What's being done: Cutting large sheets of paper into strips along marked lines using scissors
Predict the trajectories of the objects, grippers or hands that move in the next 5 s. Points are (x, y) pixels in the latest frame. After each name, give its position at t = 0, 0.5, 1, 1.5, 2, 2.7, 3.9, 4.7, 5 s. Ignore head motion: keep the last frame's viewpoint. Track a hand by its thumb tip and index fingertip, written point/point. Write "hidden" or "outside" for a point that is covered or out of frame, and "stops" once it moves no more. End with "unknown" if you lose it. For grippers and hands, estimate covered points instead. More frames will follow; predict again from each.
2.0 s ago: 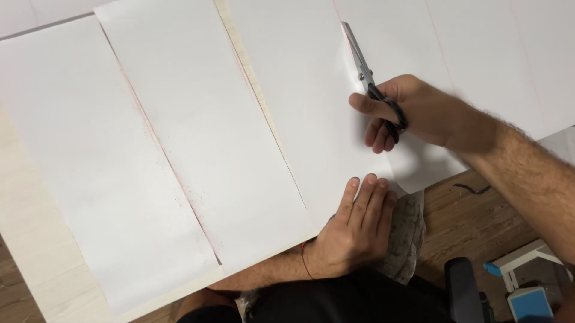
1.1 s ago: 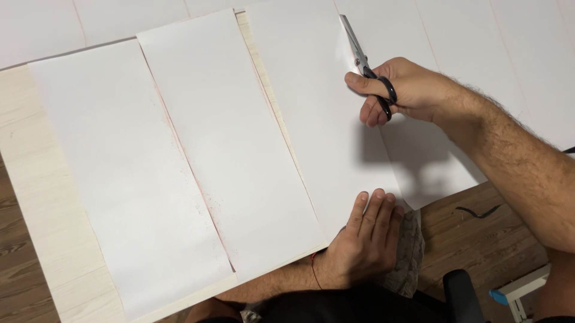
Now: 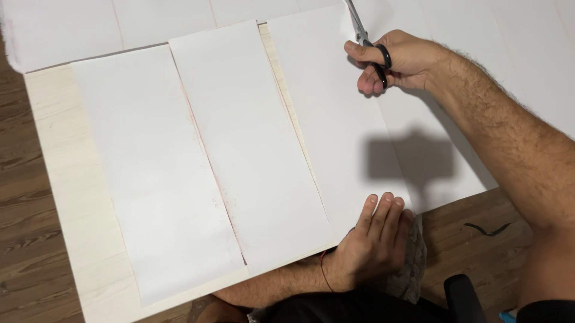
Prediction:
black-handled scissors: (366, 42) (385, 59) outside outside outside outside outside outside outside
white paper strip: (334, 121) (319, 115) (297, 108) (261, 144) (251, 145) (281, 152) stops
black office chair: (458, 303) (458, 303) (458, 303) (458, 303) outside outside outside outside outside
left hand: (402, 227)/(407, 211) (388, 234)/(409, 218) (427, 261)/(407, 209) (410, 246)/(395, 183) (363, 235)/(343, 200) outside (410, 277)/outside (424, 278)/(368, 317) (420, 292)/(364, 317)
right hand: (343, 47)/(365, 85) (367, 61)/(367, 84) (546, 234)/outside (545, 237)/outside (570, 121)/outside outside (569, 80)/outside (567, 66)/outside outside

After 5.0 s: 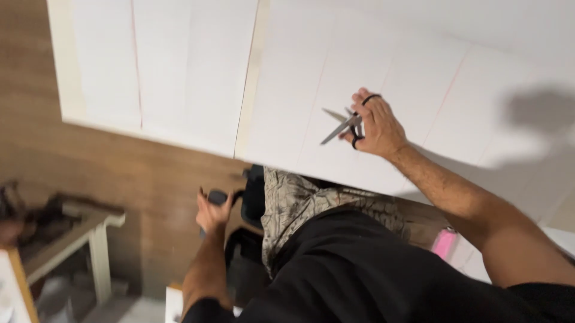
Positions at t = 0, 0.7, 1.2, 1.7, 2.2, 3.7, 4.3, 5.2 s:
black-handled scissors: (352, 122) (319, 177) (299, 211) (285, 213) (288, 209) (285, 195) stops
large white paper sheet with red lines: (418, 103) (418, 103) (320, 178) (326, 186) (322, 180) (305, 178) stops
black office chair: (247, 229) (258, 225) (250, 230) stops
left hand: (231, 195)/(199, 189) (214, 183)/(197, 169) (267, 183)/(268, 173) (262, 177)/(268, 174) (267, 179)/(265, 177) (271, 188)/(278, 180) stops

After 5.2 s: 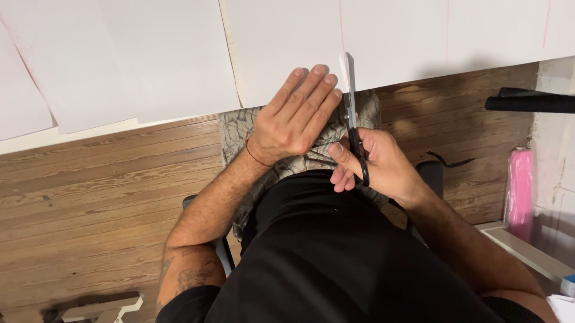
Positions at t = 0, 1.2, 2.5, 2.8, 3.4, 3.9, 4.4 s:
black-handled scissors: (352, 124) (352, 92) (339, 16) outside outside outside outside
large white paper sheet with red lines: (400, 40) (424, 29) (462, 11) (461, 5) outside outside outside
left hand: (329, 110)/(341, 88) (321, 102)/(333, 85) (322, 94)/(329, 80) (318, 94)/(329, 79) (323, 84)/(329, 77) (324, 83)/(328, 76) (317, 89)/(327, 78)
right hand: (329, 147)/(338, 163) (327, 118)/(337, 140) (311, 29)/(329, 74) (304, 2)/(326, 51) outside/(325, 19) outside outside

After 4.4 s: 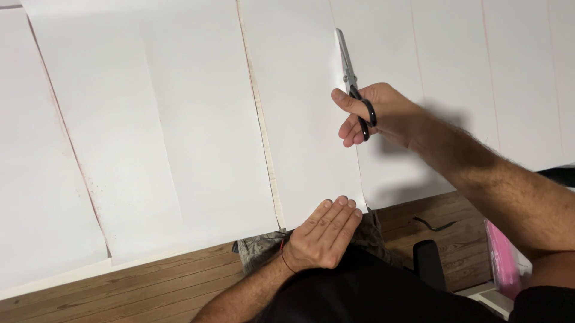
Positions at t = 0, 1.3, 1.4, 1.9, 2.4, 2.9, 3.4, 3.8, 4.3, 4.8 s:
black-handled scissors: (352, 86) (344, 38) (344, 33) (361, 66) (552, 206) (478, 237) (472, 247) stops
large white paper sheet with red lines: (449, 90) (458, 95) (458, 95) (458, 95) (458, 95) (458, 95) (458, 95) (458, 95) (458, 95) (456, 112)
white paper strip: (211, 117) (211, 117) (211, 117) (211, 117) (208, 143) (196, 154) (209, 174) (229, 181) stops
white paper strip: hidden (303, 107) (304, 106) (291, 107) (289, 160) stops
left hand: (354, 221)/(360, 211) (354, 222)/(360, 215) (355, 223)/(361, 215) (352, 220)/(351, 216) (317, 213)/(278, 175) (285, 202)/(243, 170) (279, 193)/(246, 179) (308, 192)/(291, 199) (443, 220)/(446, 210) (447, 212)/(444, 203)
right hand: (331, 93)/(341, 116) (321, 37)/(342, 68) (321, 34)/(340, 64) (345, 87)/(346, 90) (504, 231)/(541, 204) (458, 260)/(461, 237) (445, 274)/(456, 264) (463, 280)/(450, 264) (467, 274)/(443, 247) (472, 270)/(446, 247)

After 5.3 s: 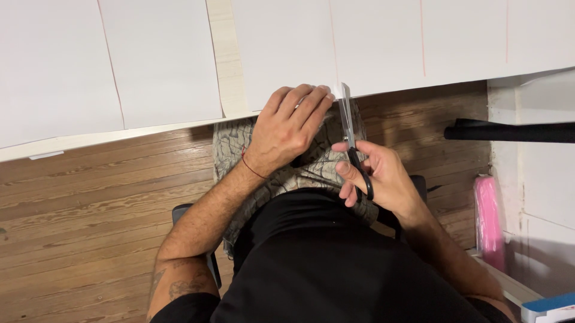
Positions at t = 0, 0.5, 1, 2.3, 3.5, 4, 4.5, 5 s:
black-handled scissors: (352, 146) (349, 145) (347, 140) (342, 90) (338, 28) outside outside outside
large white paper sheet with red lines: (409, 43) (407, 48) (409, 49) (420, 30) outside outside outside outside
left hand: (323, 108)/(328, 99) (323, 108)/(329, 98) (322, 107)/(329, 96) (316, 106)/(326, 93) (321, 99)/(327, 86) (319, 96)/(326, 85) (320, 93)/(324, 84) (313, 96)/(323, 83)
right hand: (335, 165)/(333, 150) (330, 164)/(330, 151) (327, 159)/(328, 150) (325, 102)/(330, 119) (316, 36)/(329, 67) (309, 6)/(322, 38) outside/(321, 11) outside

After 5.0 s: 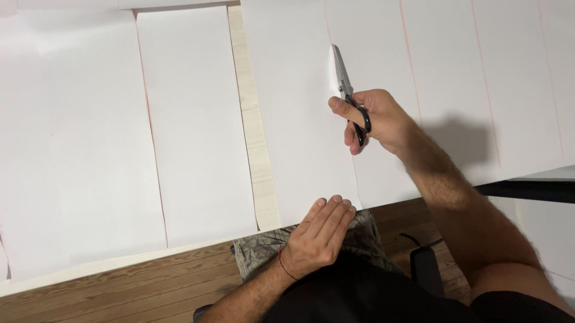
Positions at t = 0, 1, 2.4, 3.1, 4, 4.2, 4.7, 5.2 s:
black-handled scissors: (347, 94) (339, 48) (470, 230) (456, 250) (453, 235) (451, 235) (450, 232) (451, 217)
large white paper sheet with red lines: (436, 90) (465, 83) (509, 151) (504, 164) stops
white paper strip: hidden (302, 111) (349, 194) stops
left hand: (348, 222)/(354, 208) (351, 220)/(354, 210) (416, 214)/(415, 173) (418, 204)/(418, 184) (432, 209)/(434, 199) stops
right hand: (328, 100)/(342, 119) (320, 47)/(327, 73) (454, 249)/(444, 236) (450, 265)/(439, 267) (441, 255)/(435, 254) (438, 254)/(434, 253) (438, 252)/(435, 251) (440, 234)/(436, 240)

